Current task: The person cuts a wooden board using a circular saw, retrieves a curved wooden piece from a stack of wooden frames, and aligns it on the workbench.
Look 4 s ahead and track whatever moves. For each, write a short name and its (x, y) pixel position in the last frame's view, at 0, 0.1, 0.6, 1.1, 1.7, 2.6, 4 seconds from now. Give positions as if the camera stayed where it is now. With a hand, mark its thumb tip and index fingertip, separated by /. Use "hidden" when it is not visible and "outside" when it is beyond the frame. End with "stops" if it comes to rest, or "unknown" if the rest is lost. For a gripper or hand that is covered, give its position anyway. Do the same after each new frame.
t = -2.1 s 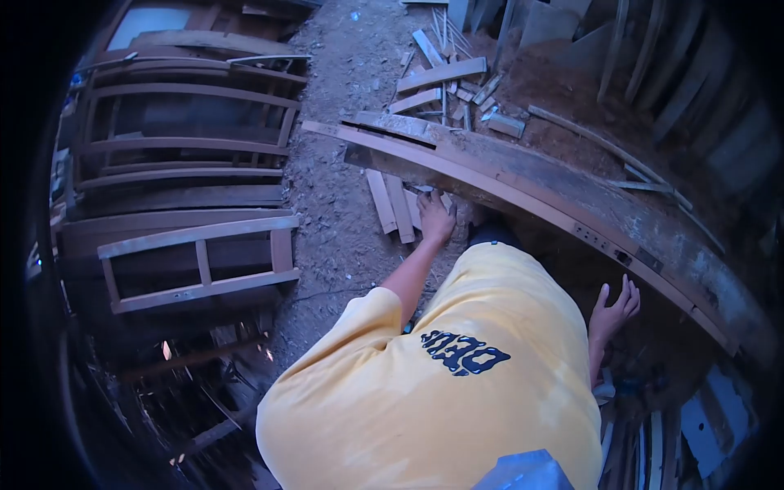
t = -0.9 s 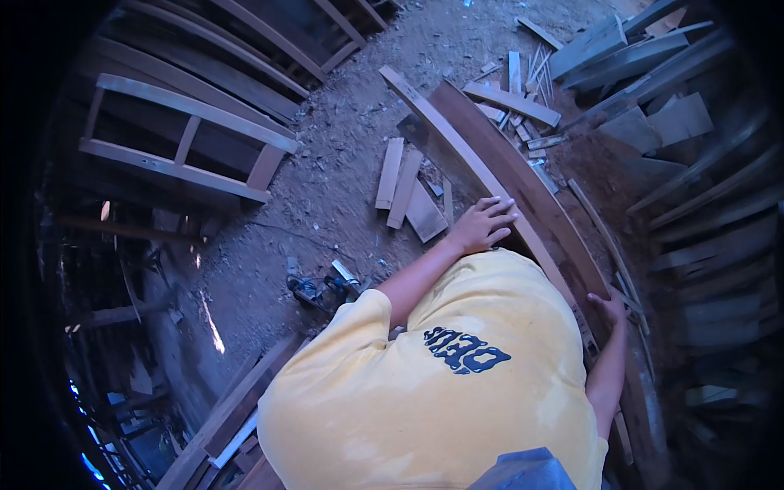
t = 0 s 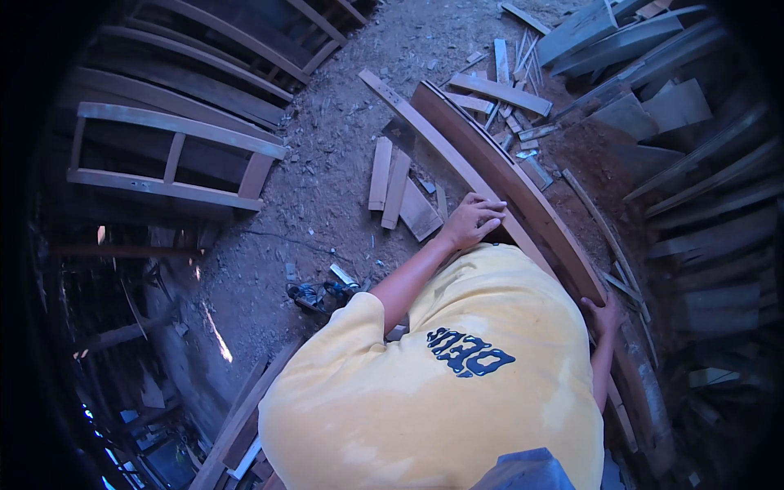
long pale wooden board with mortise slots and a round hole: (527, 243) (526, 243) (527, 249) (524, 248) (525, 245) (528, 268) (535, 289)
long reddish-brown wooden plank: (539, 214) (539, 215) (542, 221) (541, 223) (540, 221) (560, 269) (616, 316)
left hand: (497, 223)/(503, 216) (497, 223)/(503, 217) (491, 227)/(498, 218) (488, 225)/(495, 217) (488, 221)/(495, 217) (495, 215)/(502, 213) (556, 255)/(567, 235)
right hand: (584, 299)/(606, 292) (584, 299)/(605, 291) (586, 300)/(602, 284) (585, 298)/(605, 285) (584, 298)/(606, 293) (583, 310)/(601, 312) (607, 352)/(631, 337)

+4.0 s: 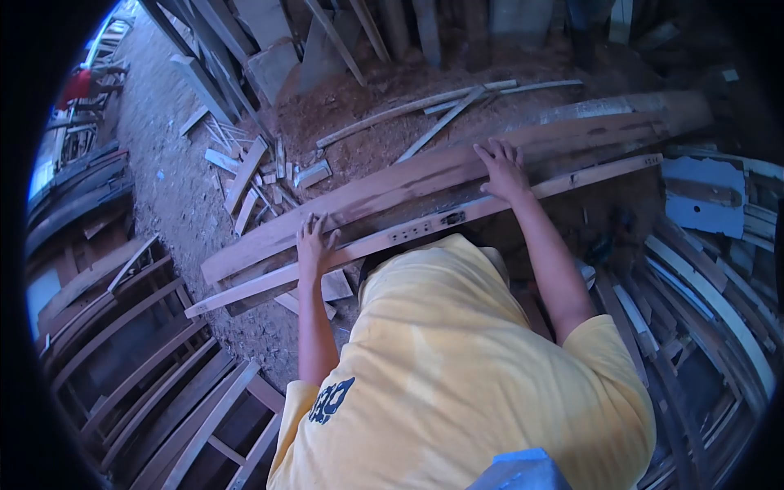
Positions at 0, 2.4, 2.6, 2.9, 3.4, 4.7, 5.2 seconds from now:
long pale wooden board with mortise slots and a round hole: (423, 227) (423, 227) (423, 227) (393, 222) (416, 233) (475, 187) (467, 181)
long reddish-brown wooden plank: (423, 178) hidden (350, 6) (401, 64) stops

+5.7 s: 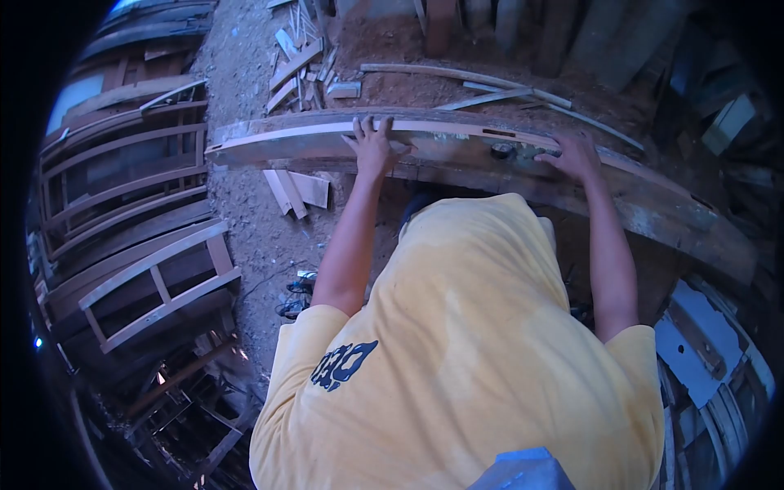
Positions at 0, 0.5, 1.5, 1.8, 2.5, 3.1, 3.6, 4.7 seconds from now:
long pale wooden board with mortise slots and a round hole: (459, 140) (464, 142) (469, 145) (468, 148) (470, 166) (474, 164) (473, 167) (494, 169)
left hand: (411, 150)/(390, 118) (410, 150)/(389, 120) (408, 150)/(387, 121) (408, 153)/(386, 126) (406, 167)/(383, 145) (411, 164)/(383, 140) (406, 167)/(382, 143) (389, 177)/(389, 157)
right hand: (539, 160)/(553, 136) (525, 152)/(525, 139) (523, 157)/(527, 130) (515, 163)/(521, 138) (553, 178)/(563, 157) (553, 182)/(558, 168) (555, 184)/(558, 168) (574, 205)/(596, 185)

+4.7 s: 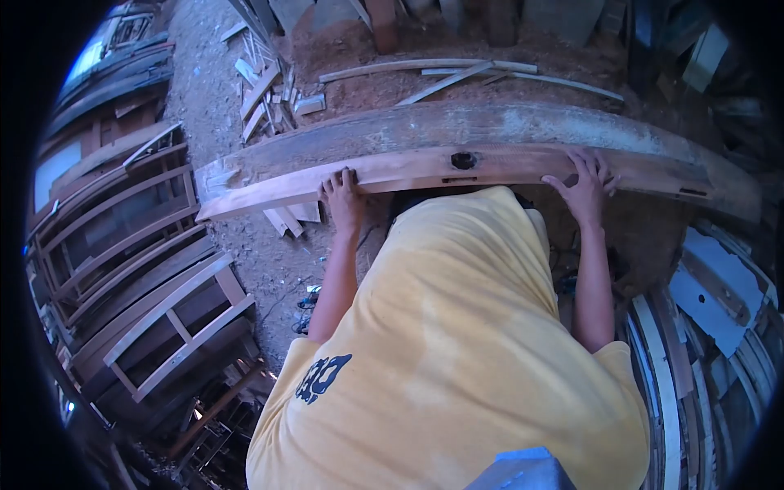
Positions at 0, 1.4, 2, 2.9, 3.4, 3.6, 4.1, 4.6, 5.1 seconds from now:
long pale wooden board with mortise slots and a round hole: (441, 167) (428, 154) (426, 154) (449, 152) (441, 153) (459, 149) (435, 137) (431, 133) (456, 125)
left hand: (357, 189)/(351, 170) (359, 171)/(353, 153) (360, 171)/(352, 152) (359, 171)/(352, 153) (379, 171)/(370, 154) (414, 162)/(408, 141) (390, 163)/(368, 137) (352, 244)/(336, 246) (383, 256)/(375, 258)
right hand: (550, 179)/(571, 153) (545, 147)/(565, 141) (545, 148)/(564, 141) (490, 162)/(491, 141) (507, 165)/(514, 144) (550, 169)/(554, 147) (462, 161)/(431, 112) (524, 156)/(489, 116) (571, 152)/(532, 110)

